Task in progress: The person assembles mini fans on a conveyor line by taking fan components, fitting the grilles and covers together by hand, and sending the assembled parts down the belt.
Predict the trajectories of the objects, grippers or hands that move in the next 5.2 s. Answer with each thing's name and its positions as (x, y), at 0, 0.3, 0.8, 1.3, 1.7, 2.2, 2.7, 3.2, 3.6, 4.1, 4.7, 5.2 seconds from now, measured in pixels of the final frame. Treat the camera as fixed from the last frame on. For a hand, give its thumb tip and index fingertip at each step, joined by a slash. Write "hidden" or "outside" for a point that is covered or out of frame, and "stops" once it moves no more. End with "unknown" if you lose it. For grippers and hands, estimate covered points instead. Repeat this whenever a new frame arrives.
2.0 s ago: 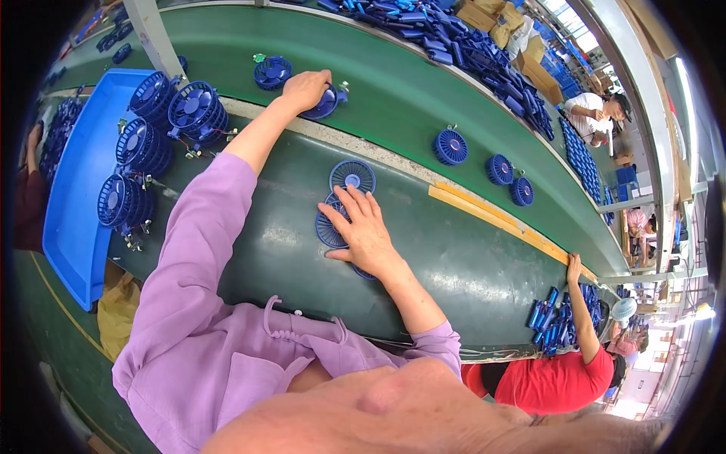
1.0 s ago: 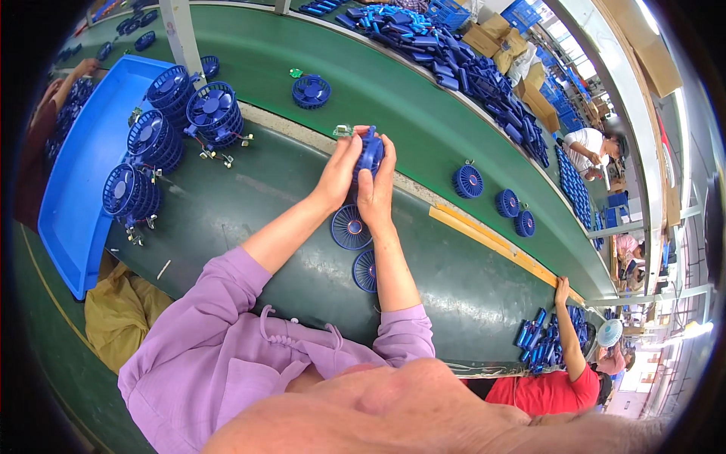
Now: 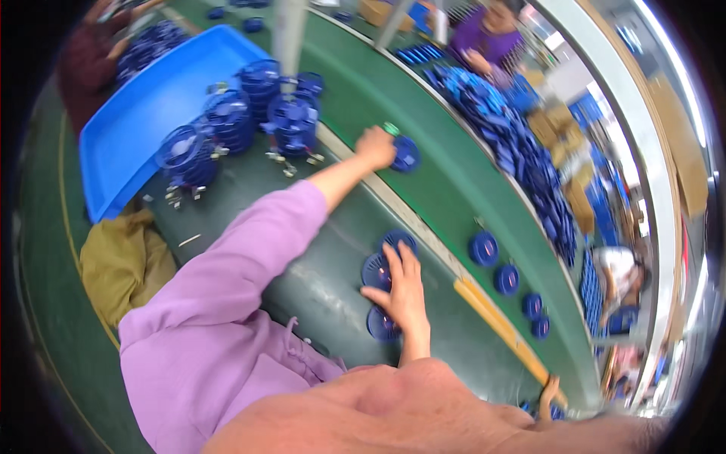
blue fan housing with wired board: (403, 153) (410, 165) (409, 212) (414, 203) (451, 232) (444, 242) stops
blue fan housing with wired board: (309, 85) (309, 85) (309, 85) (309, 85) (309, 85) (309, 85) (309, 85) (309, 85) (349, 127) (392, 155) (413, 192) (424, 193)
round blue fan grille: (379, 272) (381, 273) (406, 219) (417, 206) (454, 231) (441, 239) stops
round blue fan grille: (383, 322) (383, 322) (383, 322) (383, 322) (383, 322) (383, 322) (392, 249) (399, 169) (371, 135) (421, 169) (418, 196) (419, 194)
left hand: (391, 144)/(388, 141) (405, 152)/(400, 149) (418, 179)/(429, 196) (424, 202)/(426, 185) (442, 224)/(443, 215) (327, 295)/(380, 359) (330, 316)/(369, 380) (313, 294)/(340, 362) (311, 247)/(339, 315) (404, 168)/(403, 158) (407, 186)/(417, 178) (404, 184)/(418, 176)
right hand: (372, 289)/(393, 249) (379, 280)/(398, 242) (397, 219)/(434, 192) (425, 217)/(438, 195) (460, 223)/(479, 216) (456, 278)/(475, 261) (407, 314)/(435, 288) (387, 184)/(409, 152) (363, 149)/(376, 120) (410, 176)/(431, 160) (419, 208)/(424, 183) (410, 201)/(423, 182)

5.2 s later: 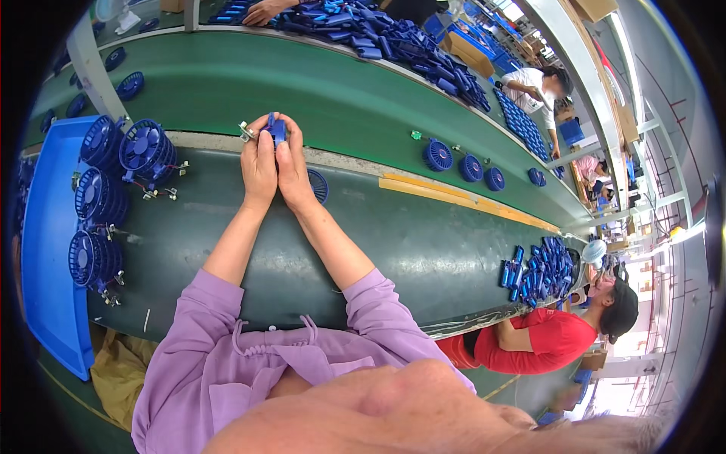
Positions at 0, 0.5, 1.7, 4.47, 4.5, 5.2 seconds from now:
blue fan housing with wired board: (273, 132) (352, 127) (450, 149) stops
round blue fan grille: (280, 132) (353, 126) (452, 148) stops
left hand: (263, 133)/(273, 116) (279, 144)/(278, 130) (265, 123)/(260, 110) (404, 287)/(410, 289) (397, 281)/(408, 271) (278, 94)/(266, 92)
right hand: (278, 143)/(282, 117) (346, 134)/(374, 114) (292, 166)/(295, 147) (270, 190)/(272, 154) stops

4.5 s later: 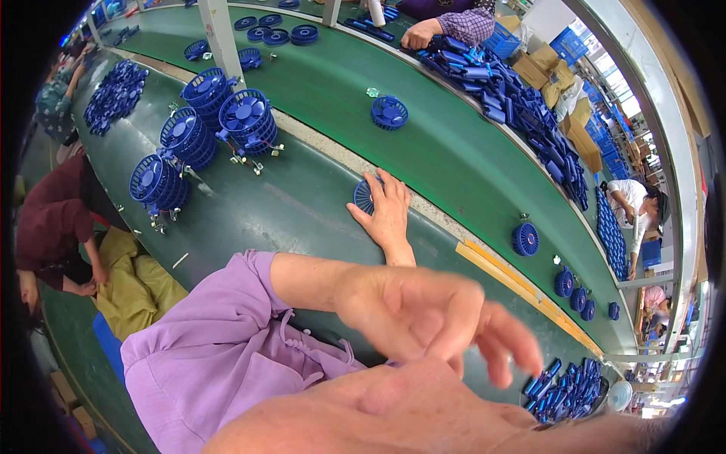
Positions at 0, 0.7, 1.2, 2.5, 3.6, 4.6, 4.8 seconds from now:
blue fan housing with wired board: (389, 112) (389, 112) (424, 144) (276, 227) (376, 231) stops
round blue fan grille: (368, 197) (368, 197) (390, 192) (330, 212) (379, 229) stops
left hand: (423, 362)/(438, 359) (395, 119)/(384, 113) (393, 124)/(388, 121) (386, 187)/(380, 162) (393, 214)/(399, 206) (394, 216)/(399, 213) (394, 216)/(399, 214)
right hand: (352, 206)/(368, 175) (354, 206)/(369, 176) (364, 197)/(387, 167) (410, 179)/(393, 164) (417, 185)/(419, 174) stops

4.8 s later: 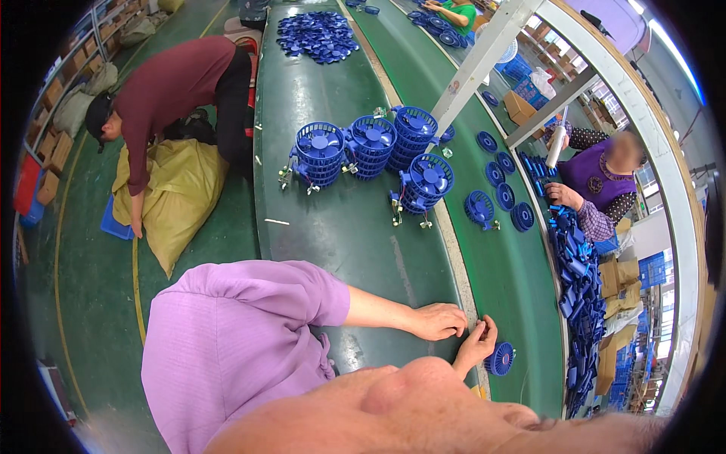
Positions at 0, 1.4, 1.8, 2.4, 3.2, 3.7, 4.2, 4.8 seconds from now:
blue fan housing with wired board: (479, 208) (479, 208) (479, 208) (479, 208) (470, 268) (478, 269) (487, 280) (478, 228)
round blue fan grille: (522, 217) (522, 217) (522, 217) (522, 217) (522, 217) (522, 217) (522, 217) (547, 277)
left hand: (451, 333)/(455, 334) (451, 333)/(455, 334) (451, 336)/(456, 337) (481, 284)/(492, 272) (472, 253)/(474, 255) (473, 250)/(474, 250) (480, 262)/(482, 264) (468, 211)/(467, 205)
right hand: (482, 323)/(486, 317) (482, 323)/(486, 317) (483, 326)/(486, 321) (479, 321)/(484, 315) (488, 343)/(489, 341) (518, 328)/(532, 323) (536, 286)/(553, 283) (537, 291)/(549, 292)

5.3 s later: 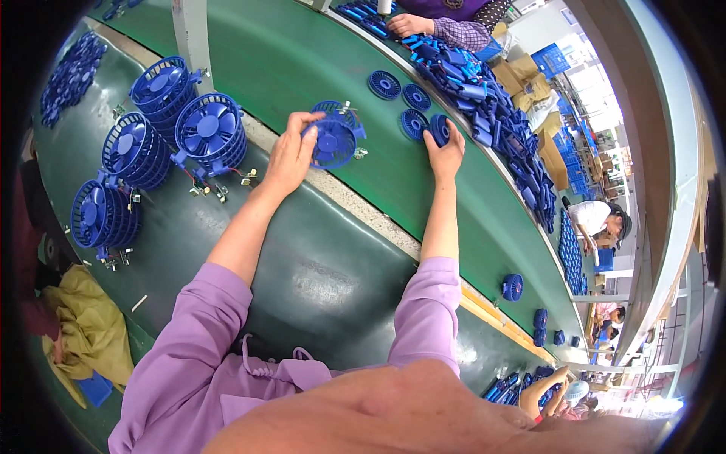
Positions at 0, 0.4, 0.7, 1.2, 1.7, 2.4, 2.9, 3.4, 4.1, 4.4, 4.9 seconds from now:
blue fan housing with wired board: (330, 143) (320, 131) (319, 124) (322, 132) (316, 130) (317, 191) (361, 192) (357, 207) (359, 206) (354, 213) (438, 217)
blue fan housing with wired board: (334, 116) (322, 117) (322, 119) (324, 129) (318, 127) (321, 195) (307, 198) stops
round blue fan grille: (440, 129) (401, 133) (344, 220) (348, 253) stops
round blue fan grille: (414, 125) (397, 136) (339, 223) (296, 259) stops
round blue fan grille: (379, 109) (398, 138) (338, 226) (277, 296) stops
round blue fan grille: (416, 98) (416, 98) (416, 98) (434, 113) (394, 96) (378, 233) (400, 231) (347, 243) (365, 225) (365, 226) (442, 218)
round blue fan grille: (383, 85) (383, 85) (383, 85) (383, 85) (387, 98) (371, 245) stops
left hand: (313, 129)/(312, 118) (301, 120)/(297, 116) (296, 114)/(294, 112) (300, 120)/(298, 118) (297, 118)/(295, 117) (301, 173)/(295, 168) (343, 166)/(356, 169) (353, 167)/(377, 176) (370, 239)/(364, 203) (362, 228)/(356, 190) (363, 216)/(374, 207)
right hand: (421, 133)/(444, 120) (390, 149)/(408, 120) (346, 253)/(342, 198) (425, 114)/(442, 106) (388, 103)/(406, 90) (377, 234)/(380, 210) (409, 220)/(417, 195) (340, 228)/(369, 178) (393, 212)/(365, 189) (381, 204)/(356, 174) (426, 205)/(444, 190)

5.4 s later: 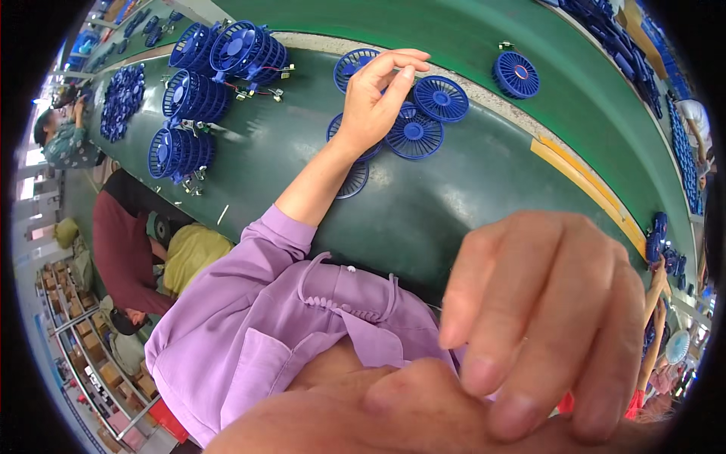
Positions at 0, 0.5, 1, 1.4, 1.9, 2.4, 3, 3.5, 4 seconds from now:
left hand: (410, 70)/(423, 68) (407, 67)/(420, 64) (403, 64)/(418, 61) (404, 61)/(419, 57) (404, 65)/(419, 63) (403, 63)/(417, 62) (396, 56)/(409, 55) (399, 59)/(412, 57) (388, 55)/(404, 51)
right hand: (606, 394)/(594, 382) (597, 356)/(599, 346) (653, 310)/(650, 311) (636, 276)/(635, 285) (621, 366)/(680, 187) (565, 363)/(570, 340) (604, 323)/(603, 317) (554, 279)/(559, 275) (539, 39)/(526, 49)

